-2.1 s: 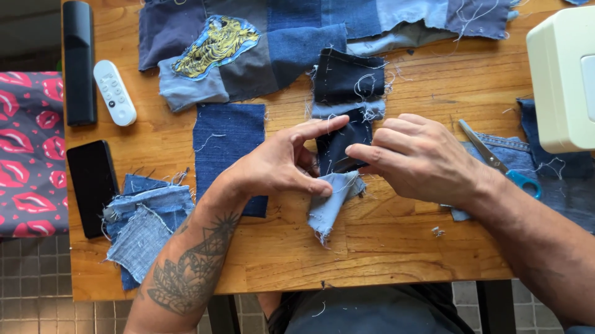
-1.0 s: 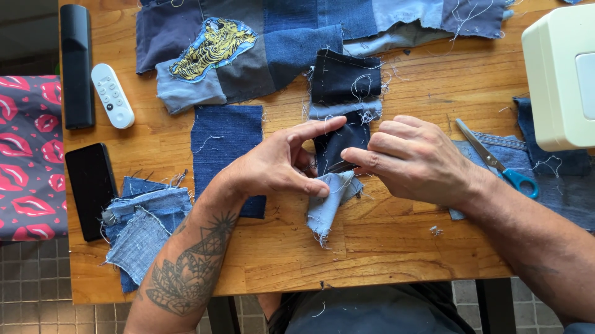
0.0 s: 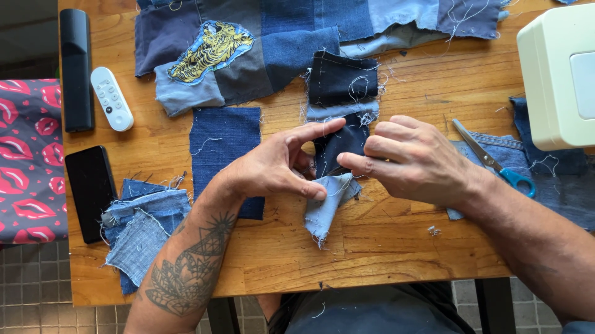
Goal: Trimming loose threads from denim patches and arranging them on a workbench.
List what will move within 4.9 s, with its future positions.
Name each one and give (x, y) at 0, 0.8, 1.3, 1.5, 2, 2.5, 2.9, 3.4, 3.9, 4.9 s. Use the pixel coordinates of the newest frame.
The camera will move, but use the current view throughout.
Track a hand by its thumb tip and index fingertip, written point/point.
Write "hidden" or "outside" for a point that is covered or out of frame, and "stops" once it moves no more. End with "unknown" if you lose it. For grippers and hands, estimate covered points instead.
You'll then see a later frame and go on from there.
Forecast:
light blue denim patch: (328, 202) (325, 203) (326, 205) (326, 205) (325, 205) (324, 207) (326, 201) (310, 199) (325, 242) (341, 238)
dark blue thread snips: (336, 171) hidden hidden hidden hidden hidden (369, 157) (391, 127) (389, 138) (389, 138)
left hand: (326, 196)/(343, 121) (323, 200)/(345, 119) (325, 208)/(344, 114) (325, 209)/(343, 117) (323, 209)/(343, 115) (318, 211)/(337, 112) (324, 195)/(330, 93) (292, 183)/(301, 104) (335, 258)/(321, 233) (381, 316)/(375, 268)
right hand: (362, 160)/(342, 158) (357, 163)/(340, 159) (367, 161)/(341, 163) (368, 162)/(340, 166) (366, 164)/(337, 165) (365, 162)/(341, 162) (350, 170)/(366, 136) (359, 165)/(351, 173) (352, 252)/(357, 243) (354, 197)/(367, 200)

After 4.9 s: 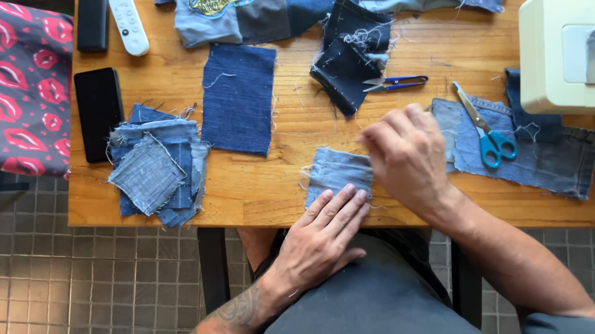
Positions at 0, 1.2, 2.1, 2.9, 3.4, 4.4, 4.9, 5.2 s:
light blue denim patch: (339, 178) (336, 206) (334, 198) (339, 195) (330, 182) (340, 198) (336, 191) (339, 192)
dark blue thread snips: (395, 83) (391, 99) (395, 207) (380, 186) (418, 155) (381, 177) (364, 187) (382, 192)
left hand: (368, 250)/(368, 206) (339, 209)/(296, 174) (354, 206)/(338, 195) (359, 201)/(346, 185) (309, 164)/(325, 144) (358, 185)/(361, 178) (356, 190)/(354, 188) (356, 189)/(352, 192)
right hand: (358, 134)/(369, 139) (397, 108)/(401, 95) (389, 219)/(373, 217) (382, 197)/(376, 208) (397, 157)/(378, 159) (394, 175)/(367, 186) (362, 202)/(366, 213) (368, 193)/(372, 210)

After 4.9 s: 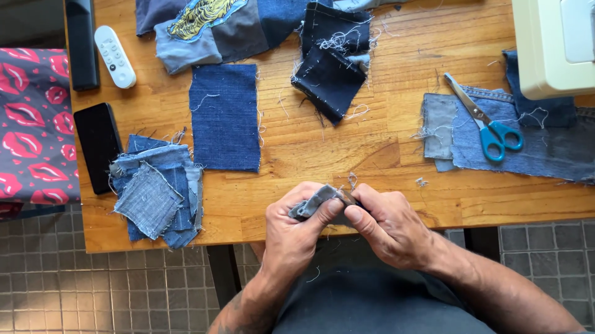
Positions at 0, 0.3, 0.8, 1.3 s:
light blue denim patch: (322, 205) (326, 205) (338, 210) (335, 202)
dark blue thread snips: (351, 199) (368, 203) (404, 213) (384, 250)
left hand: (341, 203)/(340, 200) (343, 201)/(341, 203) (337, 212)/(334, 220) (293, 187)/(322, 165)
right hand: (352, 212)/(360, 220) (356, 202)/(365, 217) (369, 196)/(372, 214) (376, 224)/(359, 224)

